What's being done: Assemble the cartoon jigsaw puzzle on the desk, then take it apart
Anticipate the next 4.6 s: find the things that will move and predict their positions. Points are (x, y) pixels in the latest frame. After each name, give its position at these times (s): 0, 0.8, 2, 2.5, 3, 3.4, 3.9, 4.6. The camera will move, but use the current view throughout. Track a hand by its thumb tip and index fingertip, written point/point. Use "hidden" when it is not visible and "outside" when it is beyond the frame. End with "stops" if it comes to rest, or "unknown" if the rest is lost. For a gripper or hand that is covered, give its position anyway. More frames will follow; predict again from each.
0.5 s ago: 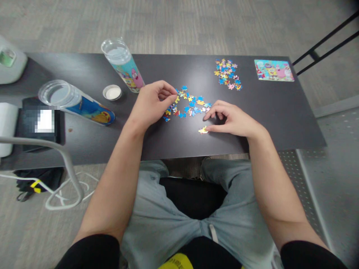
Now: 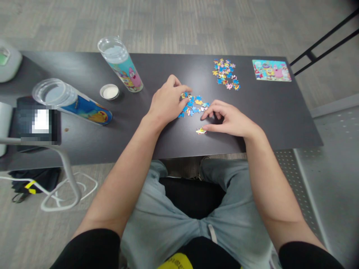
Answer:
yellow and white puzzle piece: hidden (189, 116) (191, 136) (194, 132) (194, 133) stops
left hand: (185, 99)/(190, 94) (189, 115)/(187, 115) (189, 139)/(188, 136) (192, 137)/(193, 132) (193, 137)/(192, 132) (195, 137)/(193, 130) (160, 101)/(156, 99) (164, 106)/(163, 100)

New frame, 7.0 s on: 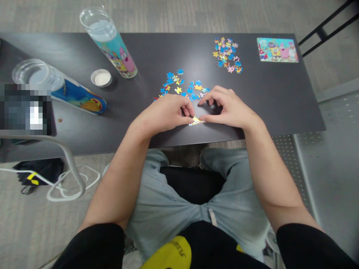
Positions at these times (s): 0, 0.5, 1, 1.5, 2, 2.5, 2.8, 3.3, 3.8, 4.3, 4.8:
yellow puzzle corner section: (202, 119) (203, 119) (205, 120) (206, 118) (212, 115) (215, 113) (212, 113) stops
white and pale blue puzzle piece: (192, 122) (201, 114) stops
pink and white puzzle piece: hidden hidden hidden hidden (207, 95) (207, 95) (200, 98) (202, 99) (192, 107) (192, 111) (193, 112)
left hand: (195, 123)/(192, 120) (189, 104)/(183, 104) (164, 101)/(156, 97) (160, 103)/(158, 98) (168, 102)/(168, 98) (183, 99)/(186, 94) (198, 101)/(200, 97) (204, 100)/(202, 98) (191, 112)/(194, 106) (188, 114)/(186, 113) (189, 114)/(191, 112)
right hand: (198, 121)/(199, 107) (198, 119)/(198, 107) (203, 119)/(199, 107) (204, 117)/(202, 107) (209, 113)/(209, 105) (210, 107)/(206, 100) (208, 110)/(202, 102) (209, 114)/(205, 101) (209, 115)/(205, 100) (204, 115)/(200, 99) (204, 115)/(200, 99)

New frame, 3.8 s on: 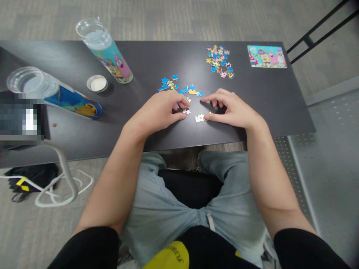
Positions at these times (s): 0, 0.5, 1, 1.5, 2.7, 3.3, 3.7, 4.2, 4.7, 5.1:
left hand: (185, 116)/(189, 110) (182, 118)/(181, 117) (184, 118)/(186, 115) (187, 120)/(187, 118) (184, 109)/(183, 109) (160, 96)/(155, 95) (153, 103)/(150, 102) (149, 106)/(146, 105) (155, 103)/(152, 103) (163, 96)/(164, 92)
right hand: (203, 119)/(199, 104) (199, 118)/(195, 103) (198, 119)/(194, 103) (197, 118)/(195, 103) (197, 118)/(194, 103) (192, 107)/(188, 102) (188, 103)/(183, 99) (183, 101)/(178, 95) (189, 99)/(184, 88) (201, 99)/(196, 93)

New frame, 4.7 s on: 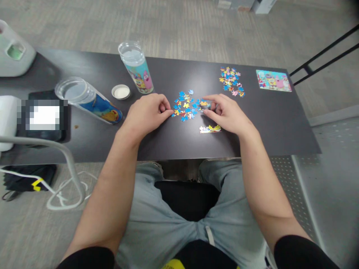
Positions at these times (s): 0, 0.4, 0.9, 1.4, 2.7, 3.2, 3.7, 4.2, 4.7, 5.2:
red and white puzzle piece: (182, 112) hidden hidden hidden (182, 112) (197, 124) (195, 130) stops
left hand: (172, 113)/(169, 113) (180, 107)/(181, 104) (178, 105)/(181, 101) (171, 105)/(173, 102) (184, 116)/(183, 113) (198, 123)/(197, 124) (196, 129)/(195, 131) (195, 134)/(194, 130) (195, 132)/(190, 126) (193, 131)/(196, 132)
right hand: (204, 112)/(199, 101) (214, 113)/(209, 106) (221, 116)/(214, 109) (219, 115)/(213, 111) (216, 114)/(212, 106) (214, 113)/(212, 106) (215, 113)/(213, 105) (206, 126)/(204, 112) (202, 133)/(199, 116) (201, 134)/(199, 117)

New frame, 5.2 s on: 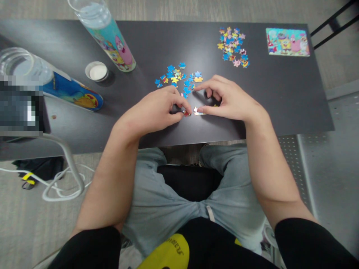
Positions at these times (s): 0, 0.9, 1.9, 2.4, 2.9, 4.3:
left hand: (185, 114)/(189, 115) (187, 114)/(186, 111) (198, 112)/(194, 112) (191, 104)/(189, 104) (154, 82)/(151, 81) (158, 105)/(154, 100)
right hand: (194, 116)/(192, 96) (194, 116)/(191, 97) (195, 116)/(192, 97) (195, 116)/(191, 97) (195, 112)/(191, 96) (198, 94)/(196, 85)

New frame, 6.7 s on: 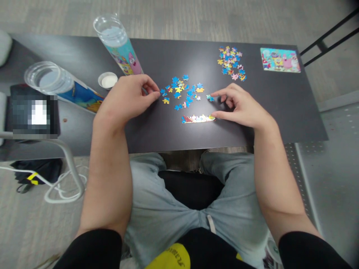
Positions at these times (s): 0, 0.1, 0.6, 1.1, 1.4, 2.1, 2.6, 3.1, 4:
left hand: (164, 95)/(158, 96) (162, 95)/(158, 95) (167, 105)/(166, 100) (172, 109)/(167, 101) (167, 106)/(168, 101) (164, 91)/(169, 89) (169, 88)/(171, 85) (171, 93)/(169, 89) (162, 81)/(162, 74)
right hand: (210, 116)/(209, 99) (211, 118)/(209, 100) (214, 103)/(213, 91) (209, 100)/(208, 96) (211, 96)/(211, 96) (210, 95)/(206, 94) (207, 96)/(204, 92) stops

